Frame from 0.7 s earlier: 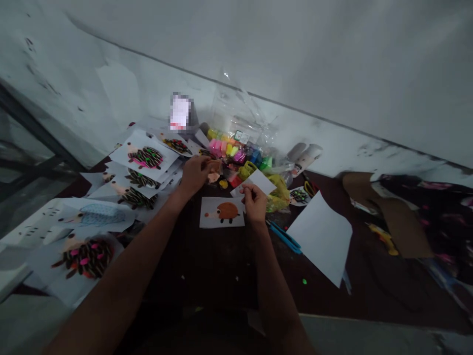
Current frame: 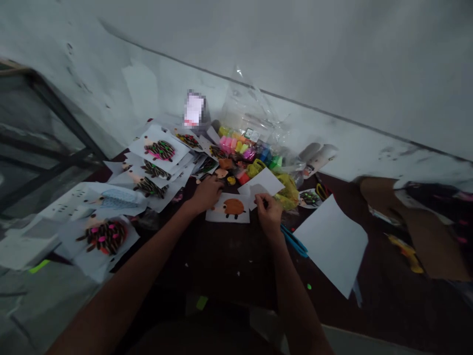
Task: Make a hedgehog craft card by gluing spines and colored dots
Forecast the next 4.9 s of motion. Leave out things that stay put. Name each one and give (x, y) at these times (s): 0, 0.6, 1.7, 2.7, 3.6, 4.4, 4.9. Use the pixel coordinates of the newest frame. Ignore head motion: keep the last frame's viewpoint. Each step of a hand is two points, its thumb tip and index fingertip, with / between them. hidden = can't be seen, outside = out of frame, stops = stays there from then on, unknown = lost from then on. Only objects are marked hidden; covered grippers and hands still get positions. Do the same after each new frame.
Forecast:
small blank white card: (265, 184) (265, 184) (265, 184) (265, 184) (259, 190) (247, 153) (226, 163)
yellow plastic bag: (285, 191) (285, 191) (285, 191) (285, 191) (285, 191) (285, 191) (269, 185)
left hand: (220, 188)/(224, 189) (220, 192)/(224, 194) (216, 194)/(221, 198) (218, 195)/(224, 195) (217, 198)/(222, 198) stops
right hand: (256, 195)/(253, 200) (247, 201)/(244, 204) (249, 203)/(246, 203) (253, 201)/(248, 198) (269, 200)/(267, 194) (263, 161)/(258, 162) (264, 186)/(259, 185)

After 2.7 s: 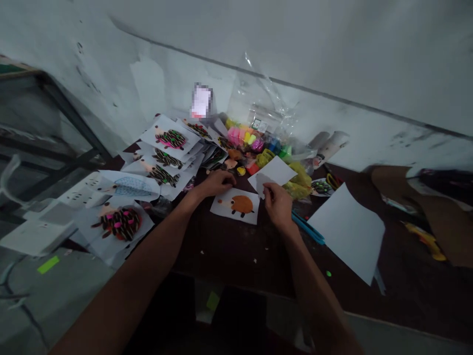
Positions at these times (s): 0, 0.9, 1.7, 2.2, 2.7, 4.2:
small blank white card: (272, 176) (270, 178) (259, 139) (238, 151) stops
yellow plastic bag: (296, 180) (296, 180) (296, 180) (282, 172) (279, 173) (274, 175)
right hand: (266, 189)/(260, 187) (281, 188)/(278, 183) (274, 149)/(269, 150) (275, 175)/(269, 176) (273, 172)/(275, 171) (283, 154)/(280, 159)

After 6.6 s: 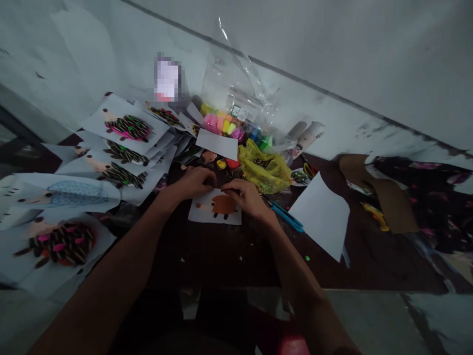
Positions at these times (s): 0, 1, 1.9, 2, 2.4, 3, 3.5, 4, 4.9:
left hand: (210, 187)/(214, 187) (209, 188)/(214, 188) (209, 188)/(214, 188) (209, 188)/(214, 188) (209, 188)/(214, 188) (209, 187)/(214, 189) (207, 188)/(214, 187) (203, 168)/(209, 162) (207, 173)/(215, 167)
right hand: (226, 191)/(219, 192) (217, 196)/(215, 199) (215, 197)/(213, 200) (215, 197)/(213, 200) (214, 196)/(214, 200) (223, 189)/(218, 191) (226, 184)/(223, 185) (240, 177)/(237, 179) (217, 150)/(220, 146)

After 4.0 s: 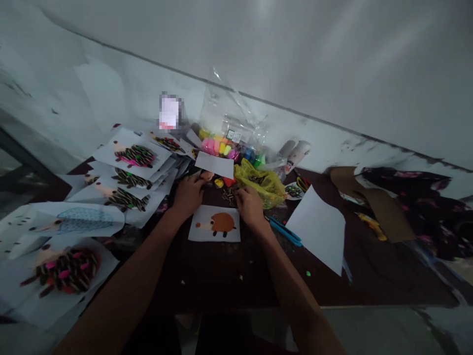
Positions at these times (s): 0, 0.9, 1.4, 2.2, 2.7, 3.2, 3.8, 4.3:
orange clay in clear wrapper: hidden (213, 166) (203, 171) (216, 189) (216, 189) (213, 195) stops
right hand: (236, 194)/(234, 196) (214, 170)/(217, 166) (205, 182)/(199, 177) (223, 188)/(224, 193) (222, 191)/(222, 196) (218, 197)/(219, 190) (222, 197)/(218, 198) (220, 196)/(218, 193)

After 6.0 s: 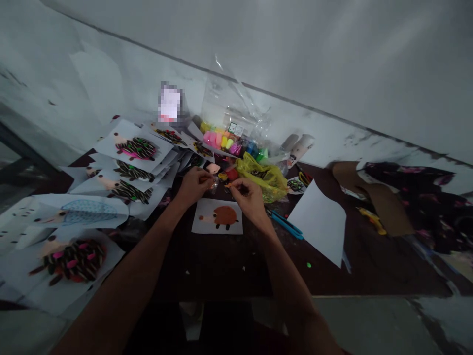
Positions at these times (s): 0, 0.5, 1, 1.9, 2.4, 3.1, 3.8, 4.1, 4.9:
left hand: (213, 180)/(213, 179) (211, 194)/(216, 196) (207, 199)/(214, 203) stops
right hand: (231, 187)/(229, 188) (221, 206)/(220, 209) (219, 208)/(215, 208) (225, 212)/(216, 207) (225, 210)/(217, 208) (225, 212)/(216, 209) (226, 212)/(218, 209) (229, 212)/(222, 209) (230, 215)/(219, 212)

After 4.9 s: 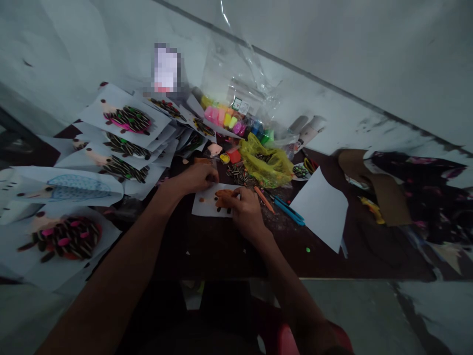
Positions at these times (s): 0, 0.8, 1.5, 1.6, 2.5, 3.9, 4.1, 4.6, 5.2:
right hand: (233, 199)/(221, 195) (231, 197)/(222, 191) (222, 198)/(217, 195) (227, 197)/(218, 193) (234, 202)/(221, 193) (237, 200)/(224, 192) (230, 198)/(219, 192) (232, 197)/(221, 192) (229, 172)/(228, 171)

